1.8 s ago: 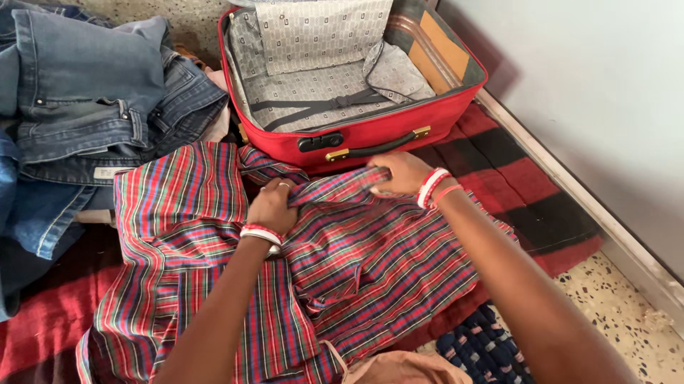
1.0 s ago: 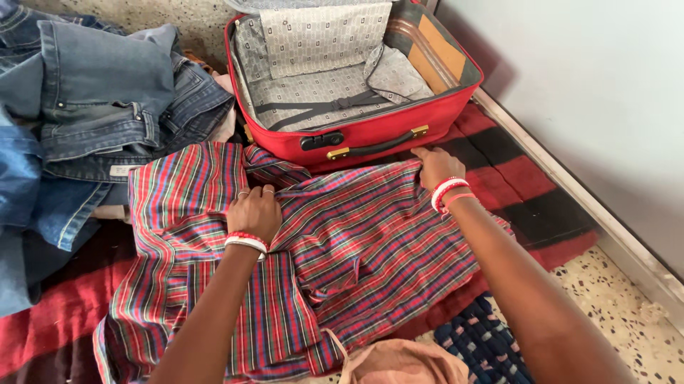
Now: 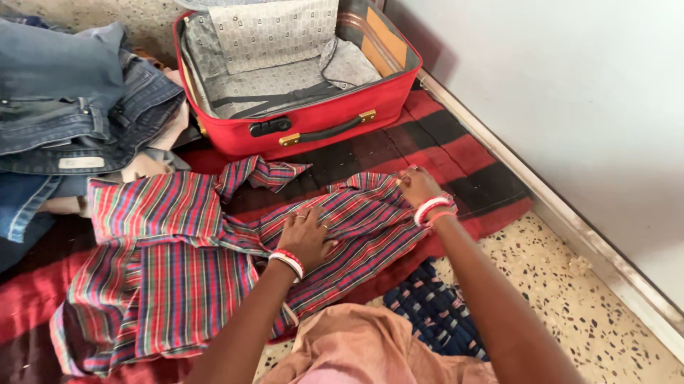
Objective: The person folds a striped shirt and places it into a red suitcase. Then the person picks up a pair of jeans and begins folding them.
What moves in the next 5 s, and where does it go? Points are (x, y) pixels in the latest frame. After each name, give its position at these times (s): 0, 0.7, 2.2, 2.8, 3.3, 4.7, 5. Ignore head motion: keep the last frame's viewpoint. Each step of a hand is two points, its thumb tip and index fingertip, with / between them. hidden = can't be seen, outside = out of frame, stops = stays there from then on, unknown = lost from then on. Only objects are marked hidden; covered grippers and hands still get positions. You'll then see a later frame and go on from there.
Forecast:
red striped shirt: (246, 256) (254, 248) (225, 241) (236, 234) (242, 240) (253, 226) (249, 223)
left hand: (334, 245)/(324, 221) (329, 221)/(322, 208) (282, 202)/(267, 194) (335, 243)/(317, 207) (337, 251)/(323, 219) (364, 144)/(364, 143) (362, 152)/(351, 134)
right hand: (400, 182)/(403, 177) (400, 179)/(401, 165) (369, 154)/(382, 148) (392, 199)/(361, 176) (393, 200)/(378, 195) (376, 140)/(377, 123) (370, 142)/(371, 137)

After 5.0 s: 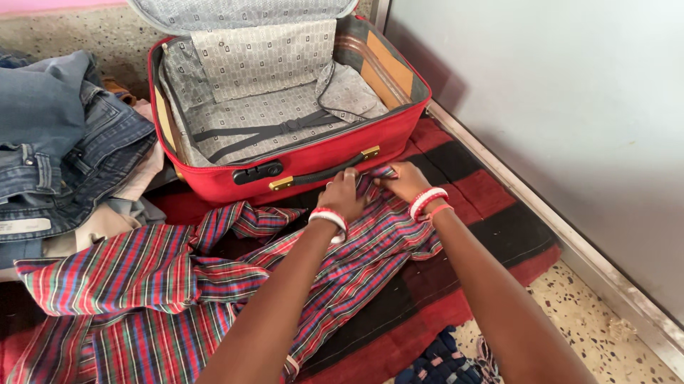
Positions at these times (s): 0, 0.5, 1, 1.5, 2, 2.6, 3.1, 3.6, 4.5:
red striped shirt: (233, 284) (225, 289) (234, 287) (232, 288) (235, 290) (231, 288) (229, 289) (232, 286) (228, 298)
left hand: (367, 197)/(354, 174) (350, 239)/(343, 215) (363, 261)/(352, 225) (322, 184)/(317, 176) (362, 268)/(353, 265) (344, 251)/(329, 227) (366, 223)/(343, 201) (393, 190)/(391, 183) (315, 288)/(303, 258)
right hand: (376, 183)/(377, 177) (399, 184)/(403, 175) (396, 188)/(399, 180) (392, 161)/(389, 148) (424, 219)/(425, 208) (404, 202)/(399, 189) (401, 199)/(399, 190) (396, 204)/(393, 184) (350, 262)/(354, 230)

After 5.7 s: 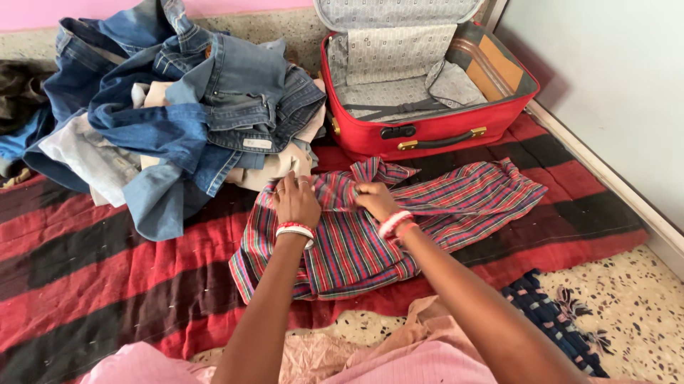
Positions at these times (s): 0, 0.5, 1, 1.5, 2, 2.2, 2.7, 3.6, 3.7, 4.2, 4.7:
red striped shirt: (372, 226) (365, 228) (368, 228) (375, 235) (383, 233) (380, 234) (381, 236) (385, 231) stops
left hand: (312, 187)/(303, 178) (307, 214)/(301, 211) (319, 195)/(303, 198) (340, 210)/(329, 215) (335, 178)/(339, 184) (340, 185)/(338, 189) (336, 186)/(343, 193) (344, 174)/(330, 163) (334, 168)/(325, 164) (338, 168)/(329, 158) (344, 179)/(340, 170)
right hand: (358, 200)/(358, 201) (347, 196)/(354, 199) (361, 201)/(363, 203) (370, 195)/(360, 190) (406, 181)/(397, 183) (395, 187)/(390, 184) (410, 173)/(403, 179) (417, 158)/(410, 159) (426, 151)/(413, 151) (409, 178)/(414, 147) (378, 200)/(382, 163)

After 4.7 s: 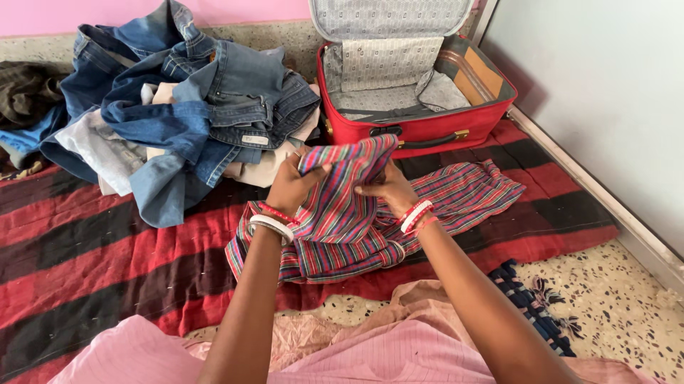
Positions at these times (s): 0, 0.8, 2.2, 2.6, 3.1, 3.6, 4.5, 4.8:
left hand: (327, 167)/(324, 160) (300, 177)/(289, 185) (304, 206)/(294, 199) (294, 214)/(281, 201) (324, 238)/(316, 220) (291, 213)/(281, 198) (297, 192)/(285, 175) (346, 203)/(335, 184)
right hand: (359, 188)/(364, 155) (339, 189)/(337, 172) (356, 202)/(357, 187) (351, 197)/(358, 181) (340, 235)/(334, 221) (366, 196)/(363, 185) (367, 195)/(365, 176) (380, 209)/(376, 193)

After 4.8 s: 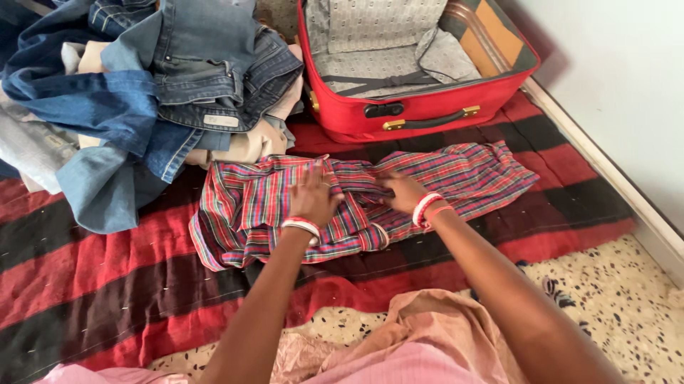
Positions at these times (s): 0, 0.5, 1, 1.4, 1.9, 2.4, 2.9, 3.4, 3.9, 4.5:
red striped shirt: (355, 203) (348, 202) (350, 204) (341, 202) (340, 204) (315, 207) (312, 212) (324, 213) (320, 216) (311, 211)
left hand: (343, 197)/(330, 174) (357, 236)/(366, 212) (399, 238)/(386, 211) (415, 233)/(403, 188) (416, 235)/(395, 196) (369, 171)/(367, 173) (359, 202)/(332, 197) (375, 209)/(351, 197) (359, 193)/(352, 199) (364, 208)/(354, 185)
right hand: (381, 201)/(376, 182) (435, 229)/(429, 205) (482, 212)/(476, 211) (492, 189)/(502, 202) (480, 191)/(493, 198) (405, 184)/(406, 177) (369, 214)/(366, 194) (432, 167)/(433, 172) (429, 184)/(421, 183) (420, 191)/(414, 178)

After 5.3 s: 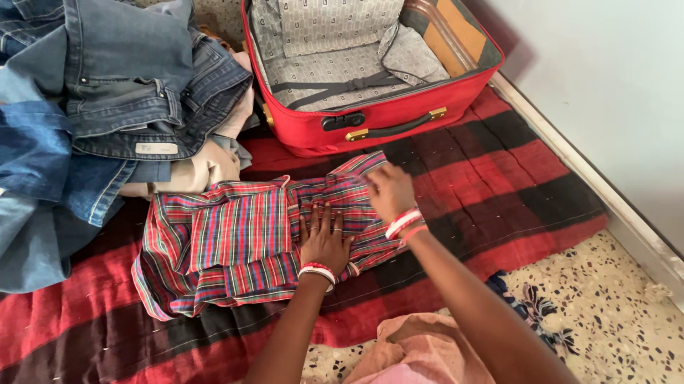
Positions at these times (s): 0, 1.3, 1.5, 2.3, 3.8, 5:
red striped shirt: (278, 235) (304, 230) (307, 230) (308, 228) (381, 201) (313, 216)
left hand: (352, 234)/(338, 210) (338, 235)/(329, 219) (296, 233)/(287, 209) (223, 246)/(179, 247) (341, 204)/(321, 202) (268, 237)/(251, 248)
right hand: (370, 187)/(368, 179) (384, 211)/(381, 191) (320, 223)/(312, 202) (292, 263)/(278, 238) (445, 189)/(443, 210) (366, 199)/(371, 184)

